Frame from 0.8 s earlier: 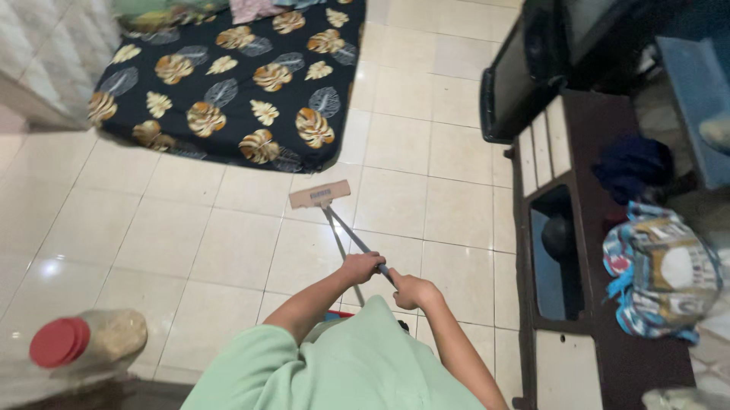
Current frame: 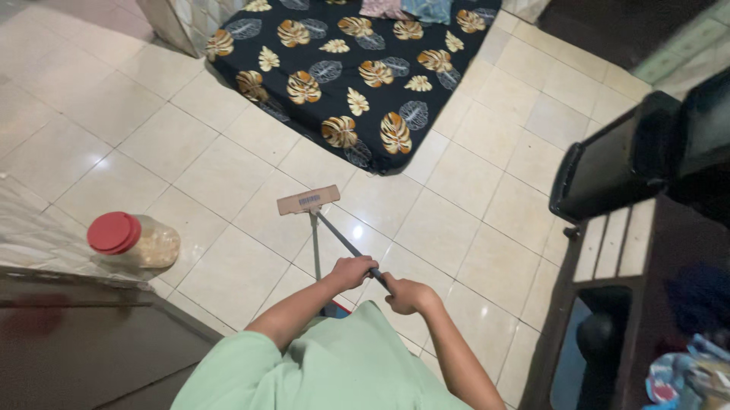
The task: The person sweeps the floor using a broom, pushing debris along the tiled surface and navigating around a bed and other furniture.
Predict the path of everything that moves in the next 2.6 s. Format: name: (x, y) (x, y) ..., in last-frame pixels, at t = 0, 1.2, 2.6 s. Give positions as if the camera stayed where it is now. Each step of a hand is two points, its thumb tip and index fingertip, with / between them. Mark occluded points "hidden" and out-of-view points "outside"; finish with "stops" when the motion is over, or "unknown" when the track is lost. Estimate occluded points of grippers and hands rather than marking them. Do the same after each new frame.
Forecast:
flat-headed broom with gray handle: (334, 231) (264, 219) (498, 252)
left hand: (371, 273)/(374, 270) (315, 257)/(321, 255) (488, 316)/(491, 316)
right hand: (390, 299)/(385, 277) (347, 282)/(332, 256) (500, 362)/(508, 332)

